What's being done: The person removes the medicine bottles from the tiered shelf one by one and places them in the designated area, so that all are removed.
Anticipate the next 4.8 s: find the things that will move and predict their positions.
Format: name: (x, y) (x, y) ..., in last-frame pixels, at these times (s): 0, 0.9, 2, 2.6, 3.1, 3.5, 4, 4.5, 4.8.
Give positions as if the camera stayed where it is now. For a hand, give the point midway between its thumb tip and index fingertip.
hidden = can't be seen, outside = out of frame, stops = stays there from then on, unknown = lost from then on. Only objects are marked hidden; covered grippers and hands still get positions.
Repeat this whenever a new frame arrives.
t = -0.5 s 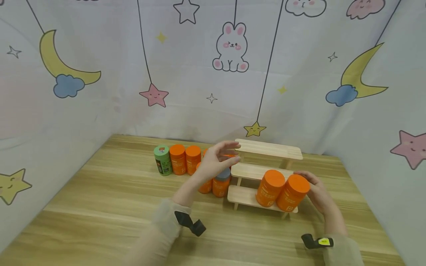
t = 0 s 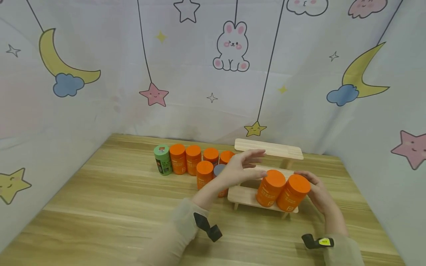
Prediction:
orange medicine bottle: (271, 188) (270, 187) (268, 187) (255, 182) (238, 169) (216, 156) (190, 149) (183, 161) (184, 167)
left hand: (260, 161) (273, 179) (269, 180) (255, 172) (237, 159) (214, 145) (188, 139) (186, 153) (186, 160)

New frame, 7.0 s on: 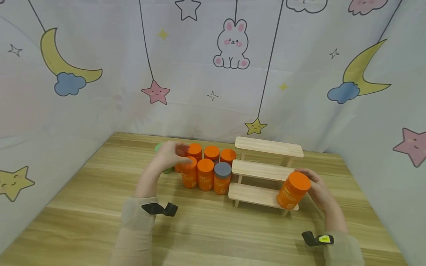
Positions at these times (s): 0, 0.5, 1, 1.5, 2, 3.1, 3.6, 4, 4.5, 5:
orange medicine bottle: (294, 190) (294, 190) (294, 190) (294, 190) (294, 190) (293, 190) (286, 190) (275, 184) (251, 171) (227, 161)
left hand: (189, 153) (203, 141) (228, 145) (265, 159) (288, 176) (296, 184) (288, 183) (276, 177) (252, 165) (229, 154)

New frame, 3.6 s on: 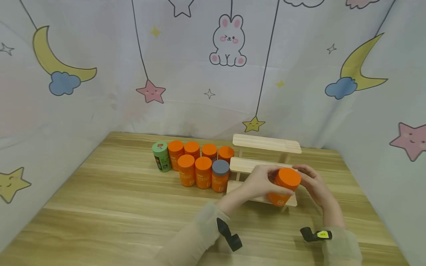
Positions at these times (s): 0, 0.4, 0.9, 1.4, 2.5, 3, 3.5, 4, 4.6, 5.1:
orange medicine bottle: (284, 187) (273, 181) (248, 169) (225, 159) (169, 151) (163, 154) (166, 163) (168, 168) stops
left hand: (286, 180) (274, 174) (250, 162) (226, 152) (170, 143) (163, 147) (168, 155) (169, 163) (168, 166) (165, 152)
right hand: (290, 169) (290, 169) (290, 169) (289, 170) (289, 170) (289, 170) (289, 170) (290, 170) (289, 171) (299, 159)

